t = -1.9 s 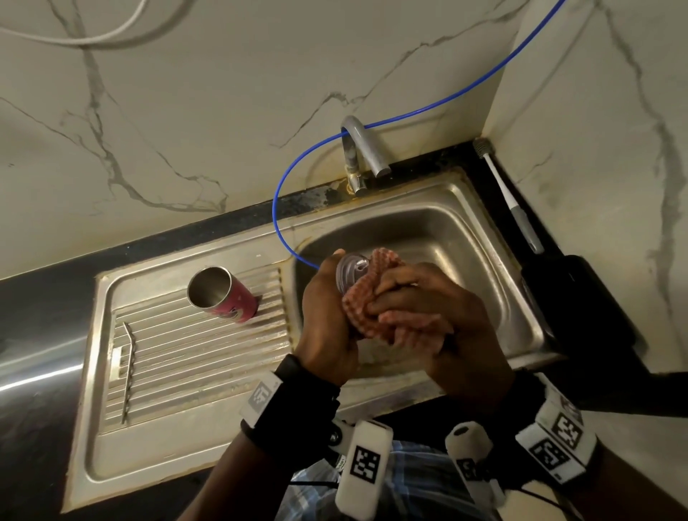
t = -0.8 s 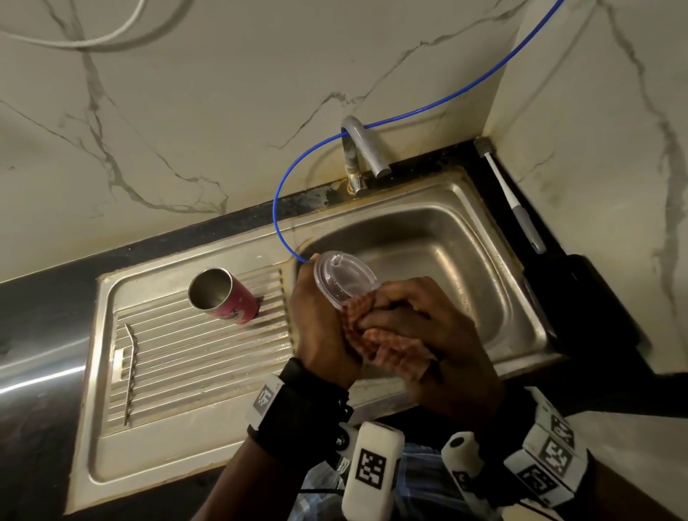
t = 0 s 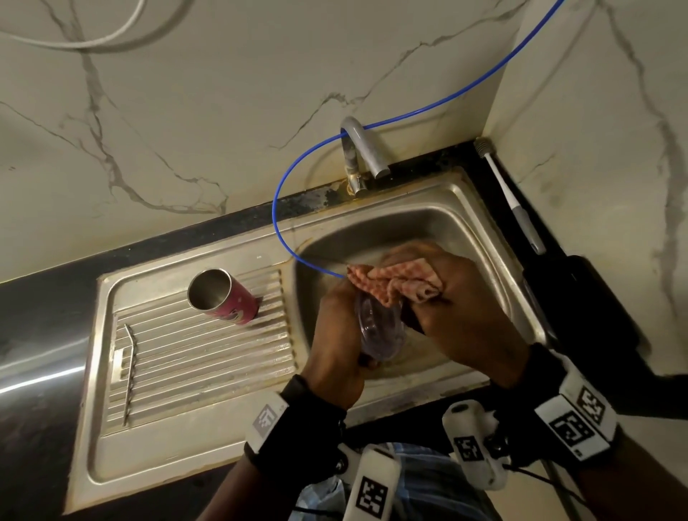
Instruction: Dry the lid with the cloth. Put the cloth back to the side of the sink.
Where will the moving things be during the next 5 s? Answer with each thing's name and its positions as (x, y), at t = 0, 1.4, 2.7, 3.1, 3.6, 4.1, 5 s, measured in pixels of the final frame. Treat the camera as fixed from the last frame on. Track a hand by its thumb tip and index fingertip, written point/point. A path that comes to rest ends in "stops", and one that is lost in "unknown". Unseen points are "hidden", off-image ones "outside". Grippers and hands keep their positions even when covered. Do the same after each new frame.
clear plastic lid: (380, 325) (305, 304) (266, 345) (264, 348) (255, 350) stops
red checkered cloth: (396, 281) (222, 346) (220, 342) (261, 336) (406, 292) (635, 270) (631, 266)
left hand: (364, 274)/(394, 289) (287, 278)/(318, 295) (280, 358)/(264, 331) (279, 360)/(263, 329) (377, 288)/(399, 306) (538, 268)/(541, 262) (536, 282)/(539, 274)
right hand: (392, 291)/(379, 271) (328, 320)/(309, 304) (310, 324)/(306, 317) (335, 324)/(329, 314) (431, 294)/(420, 293) (591, 309)/(589, 295) (638, 314)/(630, 339)

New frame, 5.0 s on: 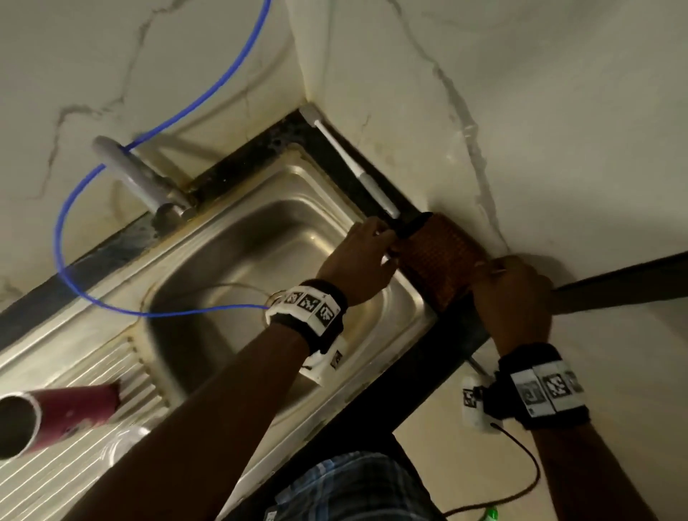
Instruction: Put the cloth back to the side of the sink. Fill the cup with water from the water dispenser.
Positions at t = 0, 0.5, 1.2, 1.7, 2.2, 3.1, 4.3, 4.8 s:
red checkered cloth: (439, 258) (325, 371) (325, 371) (325, 371) hidden hidden hidden hidden
pink steel cup: (58, 417) (58, 417) (54, 402) outside hidden hidden hidden hidden
left hand: (393, 259)/(395, 248) (155, 434)/(156, 427) (11, 481)/outside outside unknown
right hand: (481, 264)/(482, 285) (178, 397)/(176, 372) (24, 465)/(30, 384) outside unknown

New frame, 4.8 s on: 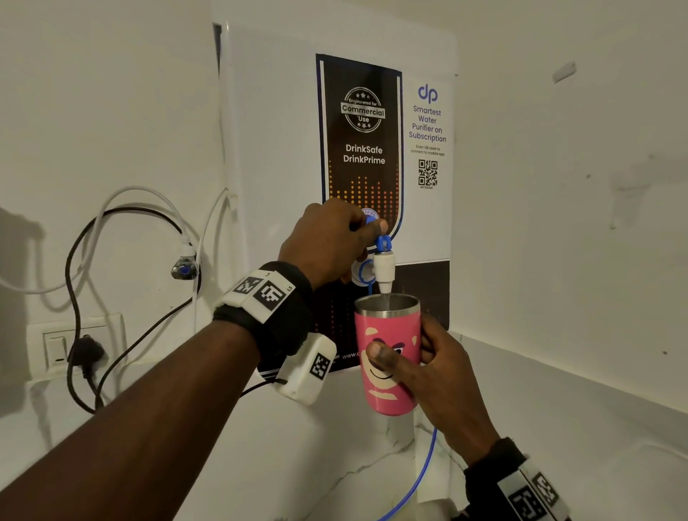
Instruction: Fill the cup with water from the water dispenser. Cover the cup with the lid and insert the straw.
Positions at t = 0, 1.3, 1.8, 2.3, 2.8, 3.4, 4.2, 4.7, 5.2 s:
pink steel cup: (388, 354) (395, 356) (395, 358) (395, 359) (395, 360) (395, 361) (396, 386) outside outside
blue dispenser tap lever: (378, 230) (379, 230) (378, 229) (378, 230) (378, 230) (379, 230) (390, 242) hidden hidden
left hand: (384, 217)/(363, 241) (384, 217)/(364, 240) (383, 217)/(363, 240) (383, 217)/(363, 240) (383, 218)/(364, 241) (385, 217)/(366, 240) (363, 282)/(352, 289) outside outside
right hand: (380, 350)/(398, 318) (388, 354)/(404, 321) (387, 355)/(404, 322) (388, 355)/(404, 322) (386, 356)/(405, 323) (387, 358)/(405, 327) (387, 387)/(402, 350) outside outside

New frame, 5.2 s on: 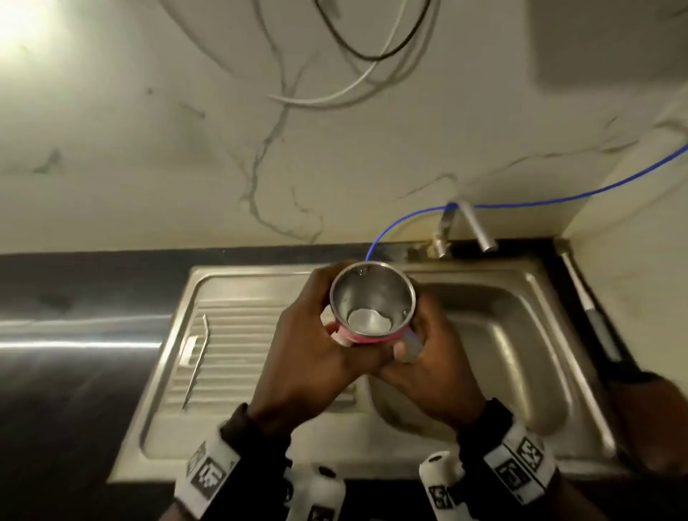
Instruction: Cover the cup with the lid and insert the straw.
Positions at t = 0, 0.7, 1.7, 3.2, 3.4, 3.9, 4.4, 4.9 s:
clear plastic lid: hidden (320, 381) (334, 384) (282, 356) stops
pink steel cup: (372, 306) (274, 355) (287, 362) (280, 362) stops
left hand: (400, 358)/(368, 277) (285, 374)/(254, 332) (287, 382)/(263, 336) (238, 340)/(246, 338) (242, 341)/(248, 339) stops
right hand: (358, 344)/(389, 282) (297, 401)/(317, 356) (301, 396)/(329, 350) (263, 382)/(274, 326) (265, 379)/(276, 323) (293, 346)/(288, 342) stops

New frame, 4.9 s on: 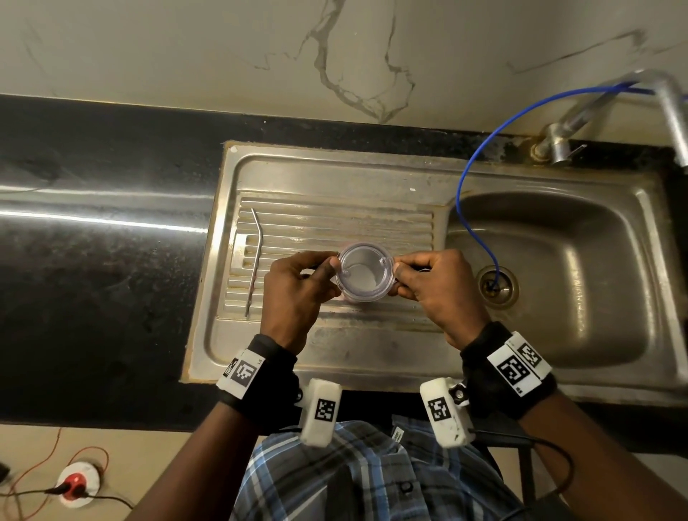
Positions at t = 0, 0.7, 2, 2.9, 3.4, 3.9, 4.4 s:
clear plastic lid: (365, 272) (370, 270) (364, 270) (361, 271) (361, 270) (319, 236) (148, 133)
pink steel cup: (363, 279) (364, 278) (361, 278) (360, 277) (359, 278) (323, 250) (152, 149)
bent metal straw: (256, 262) (253, 261) (453, 202) (405, 232) (397, 249) (344, 201) (146, 84)
left hand: (333, 259)/(337, 252) (213, 308)/(208, 293) (378, 298)/(352, 238) (378, 299)/(350, 239) (382, 314)/(351, 240) (353, 267)/(276, 192) (158, 157)/(94, 90)
right hand: (397, 265)/(391, 260) (239, 261)/(249, 263) (423, 227)/(426, 223) (386, 265)/(387, 258) (387, 276)/(390, 257) (344, 279)/(348, 220) (122, 167)/(151, 113)

